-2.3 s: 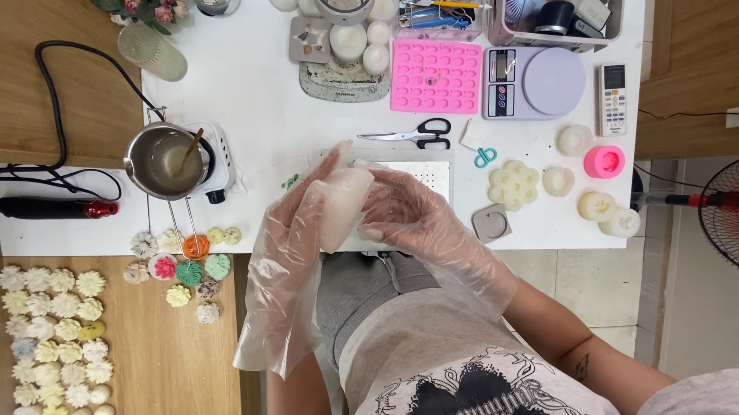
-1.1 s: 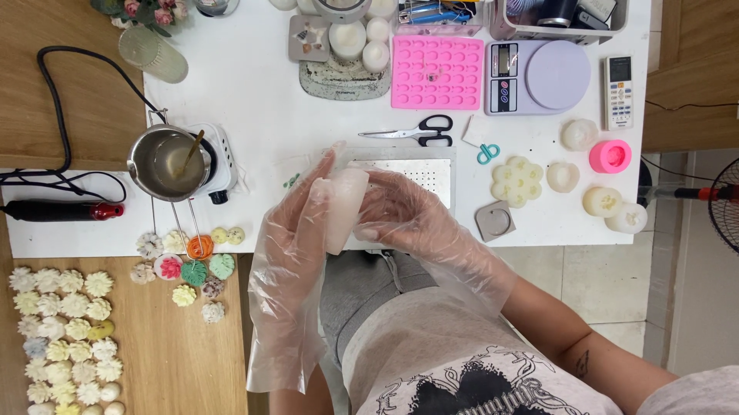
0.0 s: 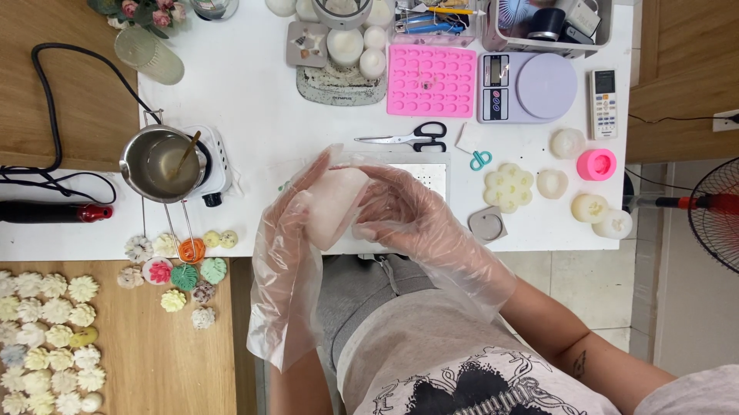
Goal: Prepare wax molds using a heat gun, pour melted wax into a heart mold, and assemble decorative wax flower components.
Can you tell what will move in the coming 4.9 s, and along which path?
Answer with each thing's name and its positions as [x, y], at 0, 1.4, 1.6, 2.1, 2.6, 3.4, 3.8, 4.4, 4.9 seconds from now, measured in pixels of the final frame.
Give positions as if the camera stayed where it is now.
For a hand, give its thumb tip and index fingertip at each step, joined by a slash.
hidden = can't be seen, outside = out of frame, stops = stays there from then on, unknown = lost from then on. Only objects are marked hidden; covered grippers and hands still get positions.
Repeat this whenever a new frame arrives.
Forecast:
left hand: [299, 192]/[326, 155] [308, 184]/[336, 154] [313, 179]/[334, 152] [310, 181]/[325, 161] [293, 193]/[326, 157] [307, 180]/[336, 153] [307, 177]/[335, 153] [282, 201]/[318, 168] [303, 185]/[328, 157]

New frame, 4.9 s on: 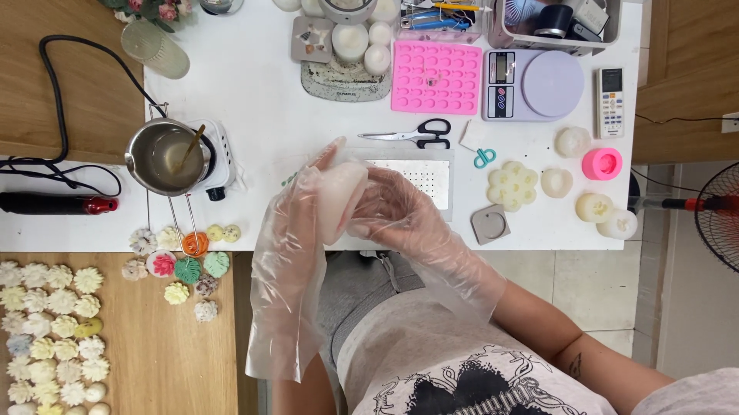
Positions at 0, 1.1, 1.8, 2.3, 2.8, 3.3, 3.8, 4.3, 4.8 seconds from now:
translucent heart-shaped silicone mold: [342, 201] [342, 195] [350, 196] [350, 187] [345, 197] [364, 194] [329, 213] [316, 217] [329, 201]
left hand: [307, 174]/[332, 148] [316, 207]/[339, 178] [311, 197]/[336, 162] [318, 199]/[312, 163] [329, 214]/[347, 185] [355, 230]/[331, 173] [294, 251]/[291, 200] [274, 231]/[269, 198] [312, 209]/[335, 166]
right hand: [359, 232]/[361, 172] [358, 233]/[363, 177] [398, 227]/[391, 175] [379, 219]/[377, 164] [384, 235]/[379, 177] [391, 215]/[389, 159] [377, 224]/[370, 182] [368, 230]/[339, 195] [363, 234]/[331, 197]

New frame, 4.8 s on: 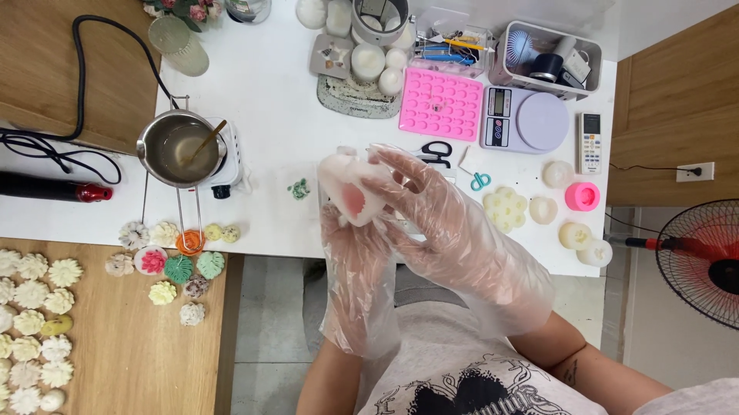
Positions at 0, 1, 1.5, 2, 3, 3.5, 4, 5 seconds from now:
translucent heart-shaped silicone mold: [352, 189] [382, 197] [389, 199] [388, 192] [392, 176] [387, 186] [389, 185] [370, 212]
left hand: [329, 199]/[355, 161] [343, 193]/[376, 179] [356, 184]/[391, 167] [344, 186]/[366, 166] [338, 184]/[352, 156] [353, 184]/[387, 168] [354, 194]/[380, 186] [325, 187]/[352, 200]
right hand: [386, 221]/[368, 178] [404, 211]/[401, 155] [421, 208]/[409, 167] [429, 204]/[420, 170] [430, 191]/[428, 156] [408, 198]/[404, 151] [417, 175]/[407, 149] [401, 214]/[385, 196]

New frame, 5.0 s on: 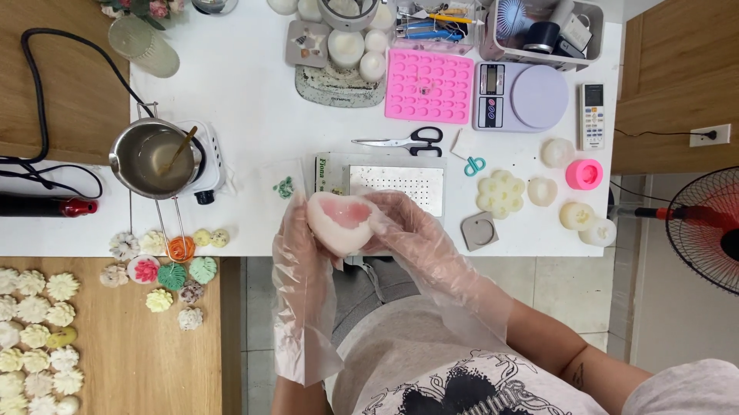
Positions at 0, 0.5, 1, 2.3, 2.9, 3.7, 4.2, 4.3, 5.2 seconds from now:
translucent heart-shaped silicone mold: [342, 221] [342, 231] [342, 212] [363, 185] [363, 184] [359, 185] [359, 185] [359, 185] [370, 187]
steel melting pot with wire handle: [156, 158] [156, 158] [156, 158] [156, 158] [156, 158] [158, 153] [206, 161] [218, 168] [214, 183]
gold spoon: [180, 150] [180, 150] [180, 150] [180, 150] [180, 150] [182, 147] [238, 155] [249, 163] [244, 174]
left hand: [294, 196]/[328, 205] [300, 210]/[334, 209] [296, 196]/[326, 180] [332, 182]/[342, 185] [127, 235]/[109, 255] [180, 195]/[192, 218] [235, 230]/[243, 258] [245, 235]/[254, 267] [246, 244]/[256, 273]
right hand: [377, 220]/[362, 199] [369, 232]/[364, 210] [378, 230]/[369, 187] [359, 216]/[377, 160] [384, 202]/[418, 141] [445, 169]/[490, 136] [380, 224]/[405, 143] [353, 224]/[384, 146] [357, 223]/[373, 157]

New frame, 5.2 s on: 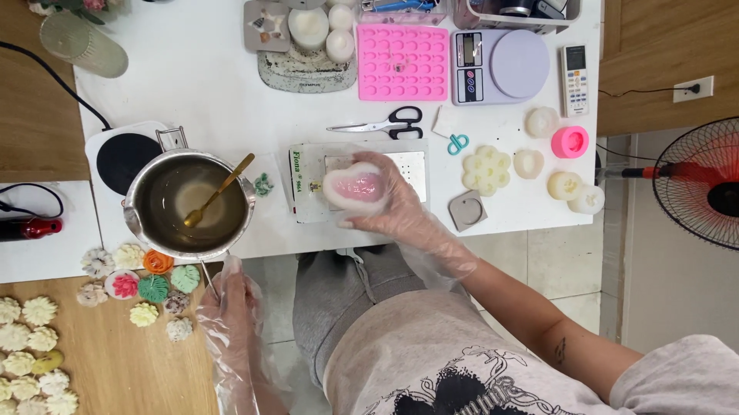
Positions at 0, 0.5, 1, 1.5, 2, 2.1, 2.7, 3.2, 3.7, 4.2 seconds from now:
translucent heart-shaped silicone mold: [357, 188] [375, 203] [358, 210] [376, 203] [368, 204] [380, 187] [366, 208] [361, 200] [348, 180] [357, 182]
steel melting pot with wire handle: [189, 203] [195, 204] [201, 202] [196, 201] [203, 195] [206, 197] [207, 194] [187, 192] [215, 193] [259, 188]
gold spoon: [221, 189] [226, 191] [231, 189] [228, 188] [236, 183] [239, 185] [240, 182] [223, 176] [246, 181] [286, 181]
left hand: [233, 262]/[249, 291] [238, 272]/[248, 294] [241, 263]/[253, 296] [242, 268]/[252, 294] [248, 261]/[258, 292] [250, 261]/[259, 296] [254, 260]/[266, 292] [240, 257]/[254, 291] [256, 259]/[265, 292] [294, 252]/[303, 283]
right hand: [348, 227]/[357, 155] [370, 244]/[361, 176] [355, 247]/[352, 176] [368, 235]/[369, 172] [360, 232]/[365, 166] [365, 221]/[379, 156] [353, 234]/[368, 166] [350, 238]/[373, 151] [333, 209]/[358, 147] [341, 212]/[372, 145]

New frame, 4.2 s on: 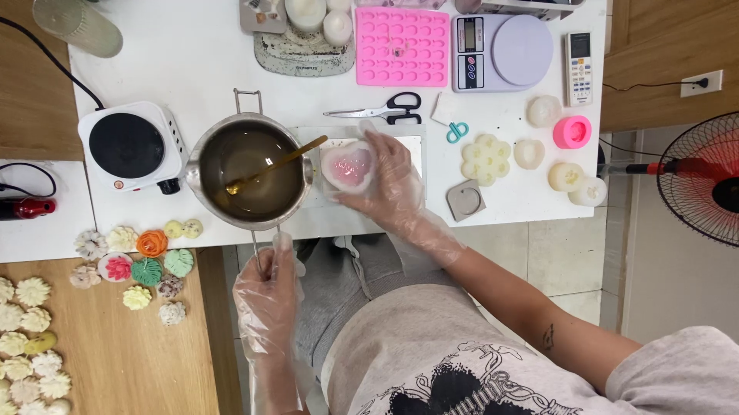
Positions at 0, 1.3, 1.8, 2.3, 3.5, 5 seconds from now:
steel melting pot with wire handle: [248, 171] [293, 166] [292, 165] [290, 163] [288, 162] [279, 165]
gold spoon: [277, 164] [315, 161] [318, 151] [318, 148] [319, 147] [302, 159]
left hand: [286, 237]/[296, 269] [319, 235]/[320, 265] [317, 236]/[314, 266] [315, 238]/[312, 265] [308, 243]/[305, 257] [299, 235]/[302, 274]
right hand: [338, 199]/[368, 131] [345, 129]/[336, 124] [352, 120]/[338, 117] [354, 118]/[339, 117] [357, 120]/[340, 119] [330, 122]/[318, 124]

